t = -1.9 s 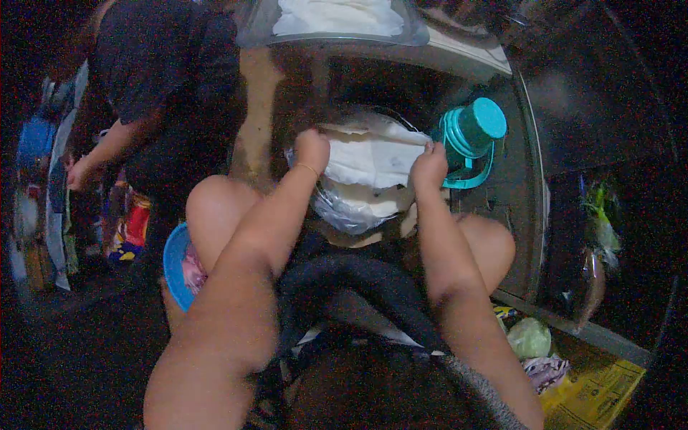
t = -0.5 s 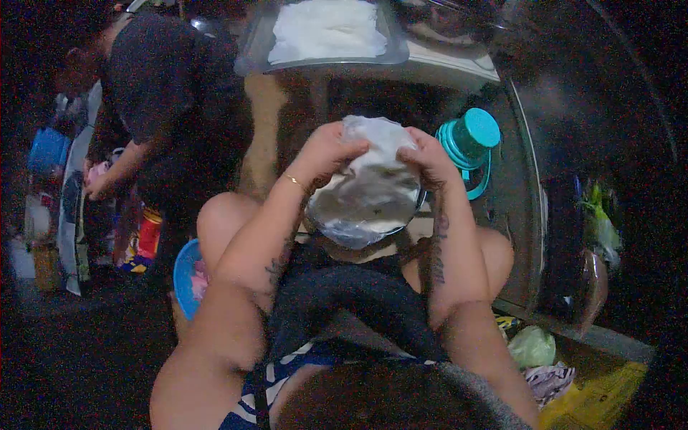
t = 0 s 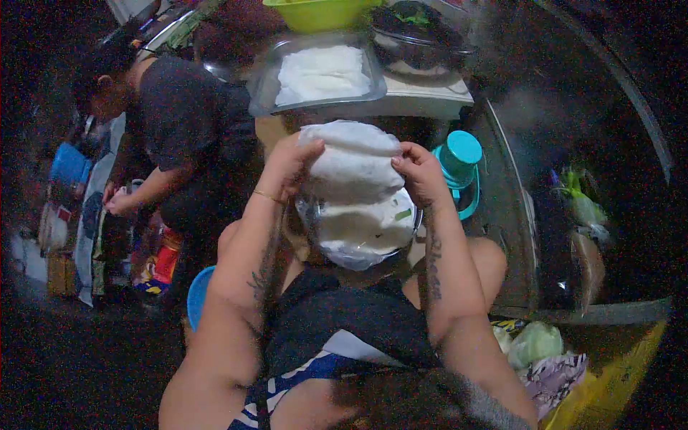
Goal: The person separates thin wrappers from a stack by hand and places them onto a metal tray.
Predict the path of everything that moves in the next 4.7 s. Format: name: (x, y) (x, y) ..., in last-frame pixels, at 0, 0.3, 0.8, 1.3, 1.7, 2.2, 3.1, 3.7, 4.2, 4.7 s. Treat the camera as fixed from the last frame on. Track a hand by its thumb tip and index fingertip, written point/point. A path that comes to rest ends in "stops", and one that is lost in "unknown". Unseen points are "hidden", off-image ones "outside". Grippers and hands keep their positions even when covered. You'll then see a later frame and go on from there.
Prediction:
thin white wrapper: (350, 161) (363, 160) (365, 210) (383, 159) (391, 176) (392, 173) (379, 148) (375, 157) stops
left hand: (325, 138)/(331, 135) (335, 148)/(337, 143) (372, 154)/(379, 166) (379, 160)/(376, 161) (375, 161)/(374, 160) (380, 162)/(384, 155) (380, 151)/(375, 153) (371, 149)/(368, 152) (363, 138)/(360, 141) (362, 138)/(354, 134)
right hand: (398, 161)/(396, 147) (405, 150)/(406, 138) (376, 176)/(375, 164) (395, 156)/(390, 132) (402, 142)/(403, 144) (407, 129)/(414, 125) (389, 147)/(390, 148) (383, 150)/(382, 158) (395, 150)/(396, 153) (365, 168)/(366, 165)

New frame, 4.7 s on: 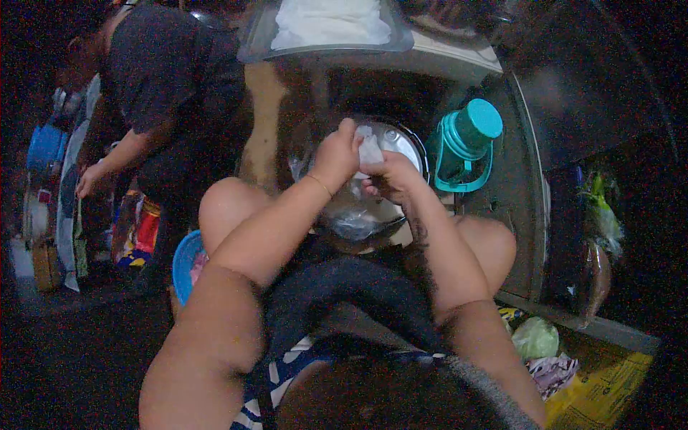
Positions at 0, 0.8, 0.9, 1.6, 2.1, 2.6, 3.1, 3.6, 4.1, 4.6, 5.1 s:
thin white wrapper: (369, 150) (362, 149) (361, 150) (365, 153) (366, 150) (361, 161) (360, 152) (361, 159) (374, 154) (374, 150) (387, 136)
left hand: (359, 137)/(351, 132) (353, 128)/(343, 123) (352, 125)/(341, 121) (348, 143)/(340, 148) (338, 130)/(332, 134) (365, 136)/(366, 145) (342, 130)/(336, 136) (351, 135)/(343, 136) (350, 134)/(342, 134) (338, 126)/(330, 128) (344, 115)/(347, 111)
right hand: (361, 166)/(362, 163) (358, 176)/(360, 168) (363, 178)/(363, 170) (371, 161)/(373, 153) (392, 153)/(391, 147) (370, 155)/(368, 153) (367, 157)/(371, 151) (377, 146)/(365, 150) (399, 143)/(400, 151) (412, 136)/(416, 136) (447, 120)/(419, 118)

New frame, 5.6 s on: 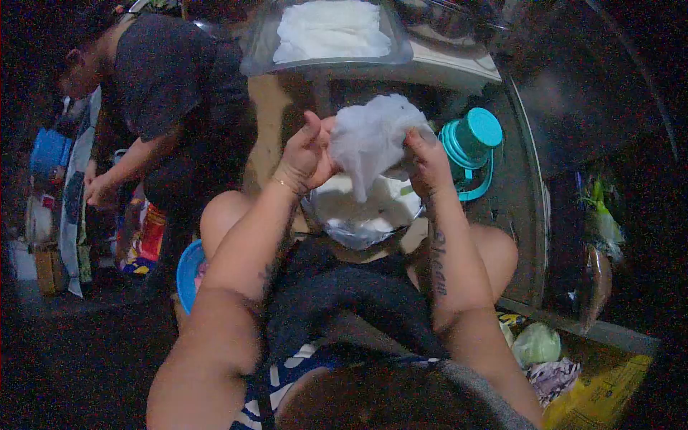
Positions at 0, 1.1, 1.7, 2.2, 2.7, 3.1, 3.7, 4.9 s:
thin white wrapper: (376, 140) (380, 148) (370, 148) (359, 143) (339, 147) (351, 203) (315, 46) (305, 30)
stack of thin white wrappers: hidden hidden (427, 146) (437, 150) (366, 206) (366, 206) (366, 206) (375, 170)
left hand: (326, 119)/(363, 120) (348, 127)/(340, 135) (334, 121)/(327, 127) (313, 116)/(305, 125) (341, 130)/(340, 133) (371, 165)/(379, 180) outside (361, 164)/(362, 157)
right hand: (408, 131)/(397, 131) (424, 141)/(424, 145) (455, 140)/(456, 146) (476, 143)/(477, 148) (365, 175)/(371, 176) (379, 171)/(383, 170) (457, 150)/(460, 152) (412, 126)/(417, 139)

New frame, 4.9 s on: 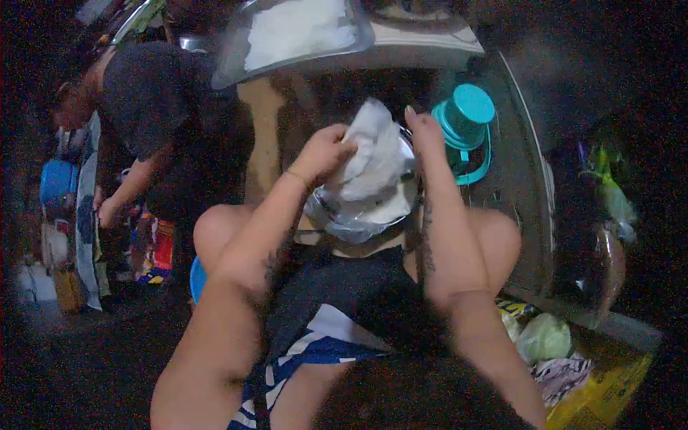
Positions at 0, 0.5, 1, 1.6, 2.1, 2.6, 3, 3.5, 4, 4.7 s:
stack of thin white wrappers: (369, 153) (332, 144) (359, 133) (341, 129) (343, 137) (358, 128) (349, 152) (336, 130) (352, 139) (359, 156)
left hand: (354, 146)/(356, 140) (326, 137)/(316, 115) (324, 111)/(326, 114) (333, 130)/(343, 122) (344, 135)/(345, 113) (356, 140)/(346, 112) (334, 116)/(341, 118) (323, 103)/(330, 105) (340, 126)/(336, 127) (352, 131)/(348, 131)
right hand: (406, 110)/(411, 122) (342, 130)/(342, 118) (390, 128)/(404, 118) (344, 132)/(356, 119) (358, 128)/(353, 121) (369, 123)/(364, 116) (357, 128)/(360, 116) (341, 153)/(353, 145) (366, 138)/(369, 140) (367, 130)/(365, 131)

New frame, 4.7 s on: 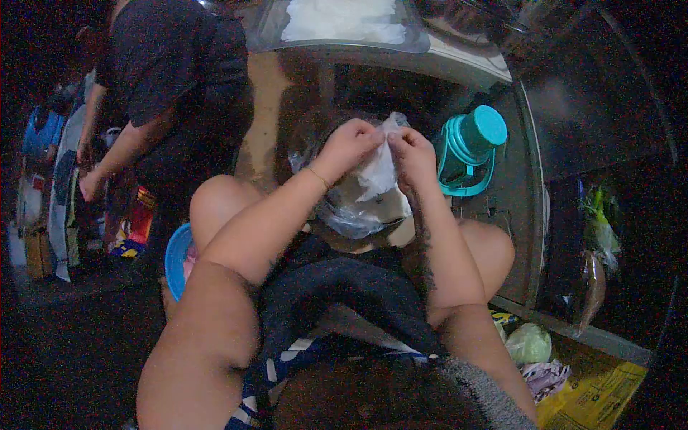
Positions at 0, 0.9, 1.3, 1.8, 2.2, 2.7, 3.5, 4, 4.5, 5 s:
stack of thin white wrappers: (380, 161) (378, 162) (375, 163) (373, 162) (370, 167) (373, 160) (373, 172) (375, 168) (378, 145) (373, 147)
left hand: (377, 137)/(372, 137) (376, 134)/(371, 139) (378, 129)/(371, 135) (371, 124)/(365, 130) (372, 129)/(366, 132) (361, 129)/(357, 136) (377, 137)/(372, 140) (373, 144)/(370, 146) (376, 137)/(375, 146) (367, 133)/(369, 137)
right hand: (390, 137)/(388, 138) (396, 133)/(393, 135) (388, 135)/(389, 136) (390, 130)/(390, 135) (381, 135)/(379, 138) (396, 140)/(398, 143) (382, 145)/(383, 147) (380, 144)/(384, 151) (389, 144)/(389, 141) (388, 144)/(385, 139)

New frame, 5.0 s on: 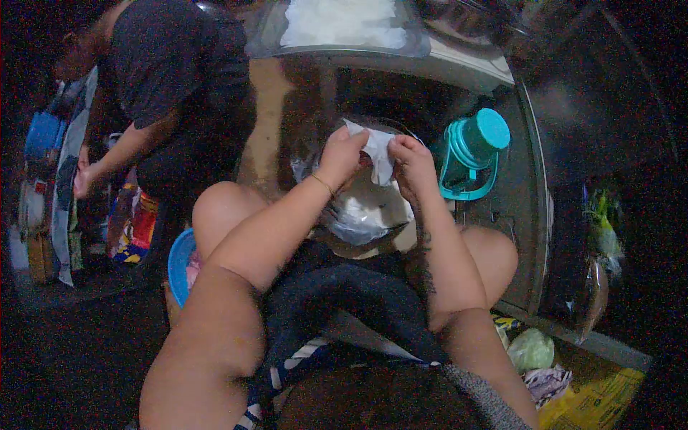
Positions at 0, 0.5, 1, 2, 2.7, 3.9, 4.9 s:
stack of thin white wrappers: (375, 149) (381, 140) (376, 165) (369, 164) (372, 167) (372, 153) (374, 163)
left hand: (368, 134)/(371, 139) (372, 155)/(376, 148) (376, 140)/(374, 144) (375, 135)/(372, 137) (364, 124)/(360, 131) (341, 120)/(337, 127) (358, 123)/(351, 124)
right hand: (390, 146)/(387, 141) (403, 130)/(398, 129) (392, 144)/(393, 146) (386, 142)/(384, 147) (401, 137)/(401, 139) (402, 138)/(405, 146) (394, 180)/(407, 169)

